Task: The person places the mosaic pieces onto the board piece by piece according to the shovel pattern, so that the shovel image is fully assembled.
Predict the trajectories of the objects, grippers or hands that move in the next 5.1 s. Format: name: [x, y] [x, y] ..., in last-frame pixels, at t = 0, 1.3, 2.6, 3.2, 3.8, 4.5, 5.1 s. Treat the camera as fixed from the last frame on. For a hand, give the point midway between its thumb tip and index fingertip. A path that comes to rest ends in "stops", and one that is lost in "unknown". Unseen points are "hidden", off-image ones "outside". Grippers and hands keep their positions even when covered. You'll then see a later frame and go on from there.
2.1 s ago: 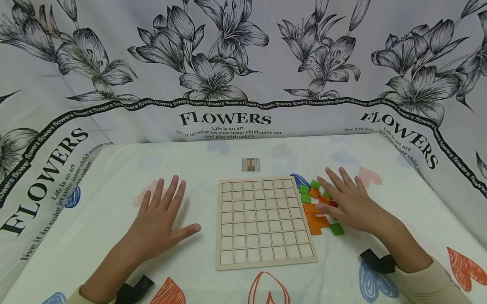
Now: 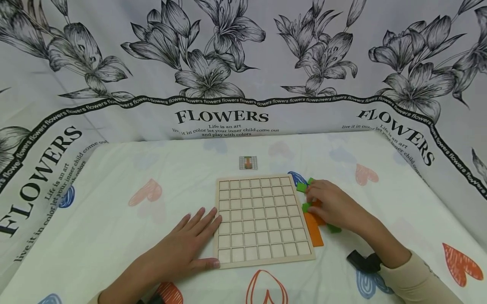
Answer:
green square tile: [306, 207] [289, 191] [264, 184] [255, 183] [250, 183] [245, 184] [245, 185]
right hand: [304, 210] [287, 190] [261, 182] [252, 182] [246, 182] [241, 182] [240, 183]

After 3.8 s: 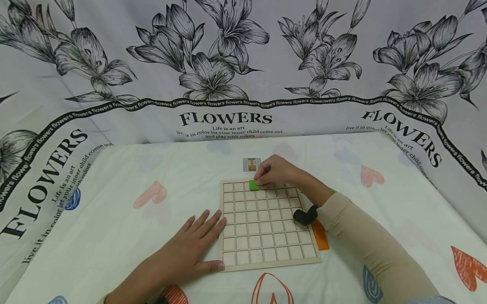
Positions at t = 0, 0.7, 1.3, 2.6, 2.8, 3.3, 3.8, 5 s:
green square tile: [306, 189] [306, 189] [306, 189] [306, 189] [306, 189] [304, 189] [302, 185] [294, 176]
right hand: [250, 184] [245, 184] [244, 185] [267, 188] [284, 186] [305, 190] [300, 185] [291, 175]

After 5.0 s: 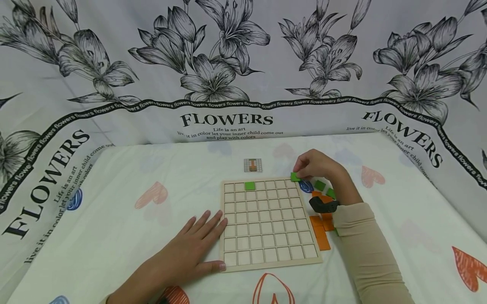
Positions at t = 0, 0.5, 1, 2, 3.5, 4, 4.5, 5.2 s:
green square tile: [295, 177] [290, 177] [287, 177] [276, 182] [262, 185] stops
right hand: [291, 175] [286, 176] [284, 176] [272, 181] [258, 183] [256, 183] [256, 183] [262, 180]

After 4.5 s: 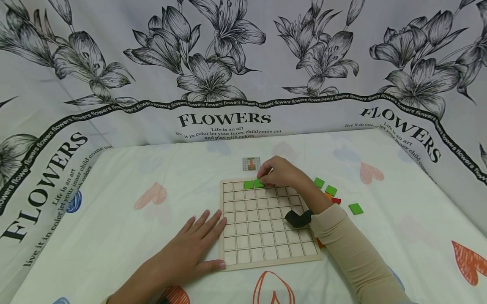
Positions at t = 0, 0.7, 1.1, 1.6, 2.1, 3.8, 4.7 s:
green square tile: [319, 182] [319, 182] [319, 182] [317, 183] [304, 176] [297, 171] [288, 174]
right hand: [254, 181] [260, 179] [298, 179] [310, 181] [300, 176] [292, 167] [284, 169]

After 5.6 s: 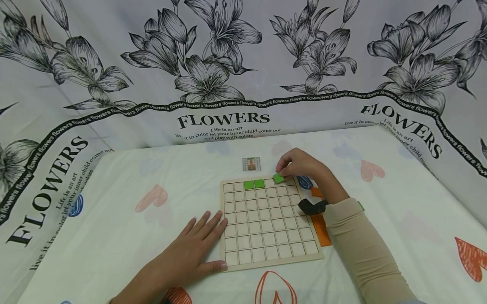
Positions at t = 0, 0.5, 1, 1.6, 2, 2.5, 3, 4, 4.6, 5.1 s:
green square tile: [279, 178] [273, 180] [270, 181] stops
green square tile: [331, 189] [331, 189] [331, 189] [331, 189] [331, 189] [332, 188] [324, 183] [310, 173] stops
orange square tile: [316, 191] [316, 191] [316, 191] [316, 191] [316, 191] [316, 191] [316, 191] [316, 191] [315, 194] [299, 195]
right hand: [274, 174] [269, 176] [266, 177] [270, 178] [292, 181] [324, 189] [318, 181] [306, 197] [307, 199] [295, 203]

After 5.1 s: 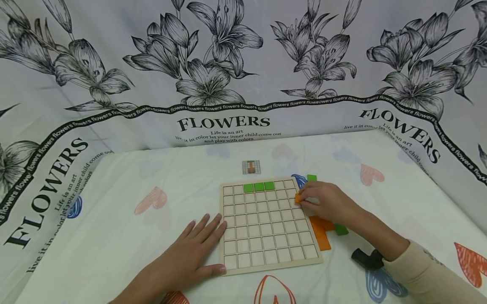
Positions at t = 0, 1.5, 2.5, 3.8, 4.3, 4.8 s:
orange square tile: [299, 198] [263, 196] stops
right hand: [295, 206] [260, 200] [259, 200] [328, 209] [323, 205] [317, 201]

